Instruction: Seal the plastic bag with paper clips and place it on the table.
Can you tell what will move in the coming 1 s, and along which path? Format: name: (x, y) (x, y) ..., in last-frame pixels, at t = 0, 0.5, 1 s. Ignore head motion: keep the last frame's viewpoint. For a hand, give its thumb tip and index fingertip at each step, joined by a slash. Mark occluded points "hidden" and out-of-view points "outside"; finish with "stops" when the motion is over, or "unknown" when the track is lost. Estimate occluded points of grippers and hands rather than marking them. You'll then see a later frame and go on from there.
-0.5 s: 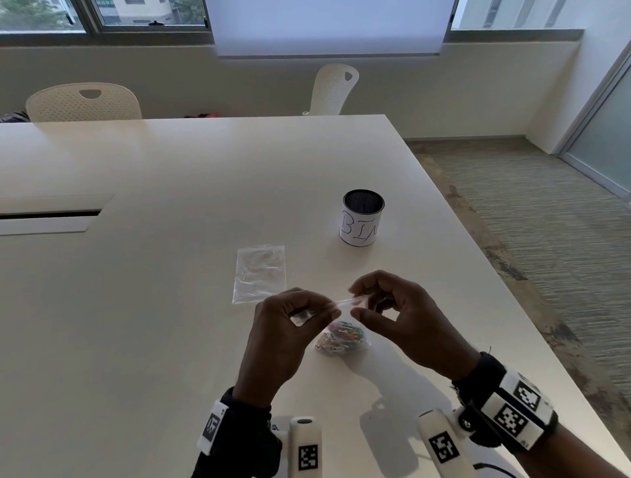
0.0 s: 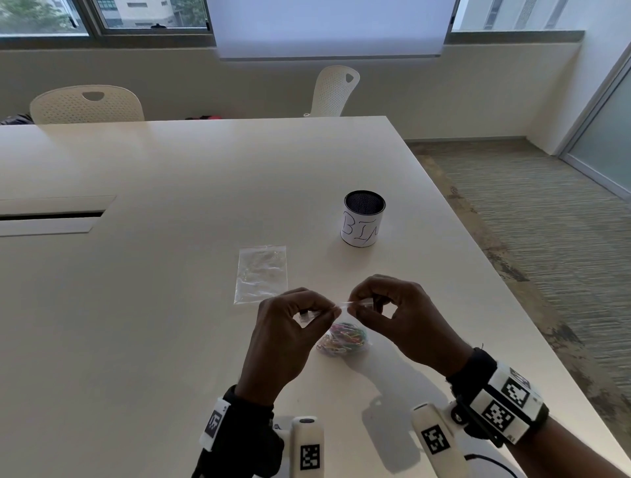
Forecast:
left hand: (335, 312)/(336, 316) (332, 316)/(330, 319) (324, 311)/(326, 308)

